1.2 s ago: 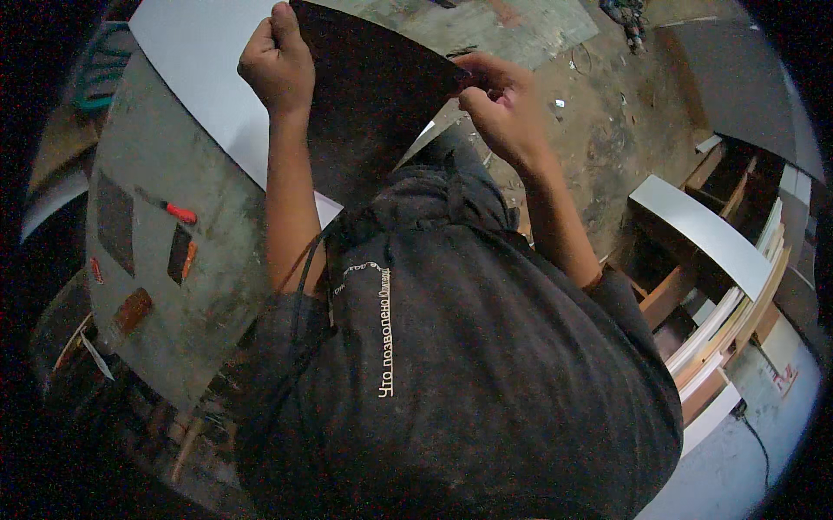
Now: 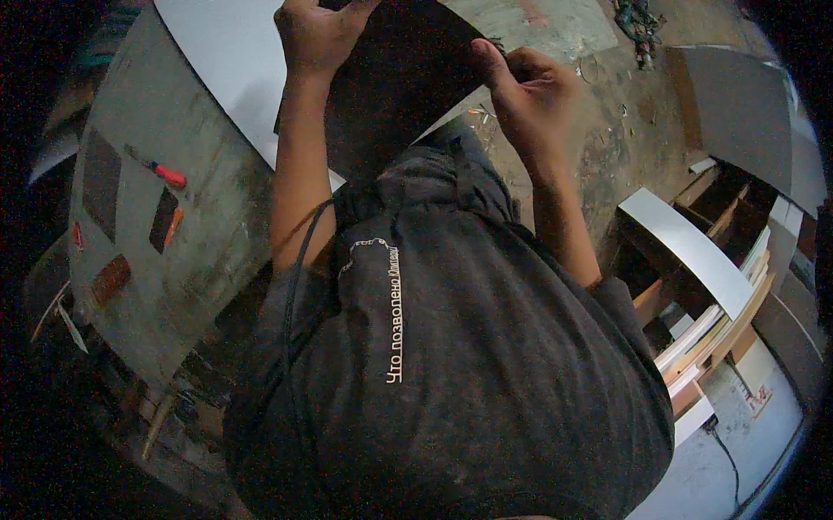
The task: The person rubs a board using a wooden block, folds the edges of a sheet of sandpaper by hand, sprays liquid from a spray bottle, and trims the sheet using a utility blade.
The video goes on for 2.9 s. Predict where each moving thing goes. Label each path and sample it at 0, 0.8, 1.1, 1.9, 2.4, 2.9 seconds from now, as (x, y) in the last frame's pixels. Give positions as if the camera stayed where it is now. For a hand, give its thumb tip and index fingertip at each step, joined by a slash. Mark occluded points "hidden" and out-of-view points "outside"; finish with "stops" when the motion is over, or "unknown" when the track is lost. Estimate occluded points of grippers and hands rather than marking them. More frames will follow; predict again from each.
dark rectangular laminated board: (380, 81) (404, 79) (409, 85) (411, 92) (418, 90) (419, 88)
left hand: outside outside (414, 4)/(396, 14) (466, 15)/(438, 6) outside/(428, 8) (463, 4)/outside
right hand: (474, 44)/(487, 67) (495, 77)/(504, 96) (497, 79)/(505, 95) (506, 105)/(508, 103) (512, 104)/(513, 103) (516, 101)/(517, 100)

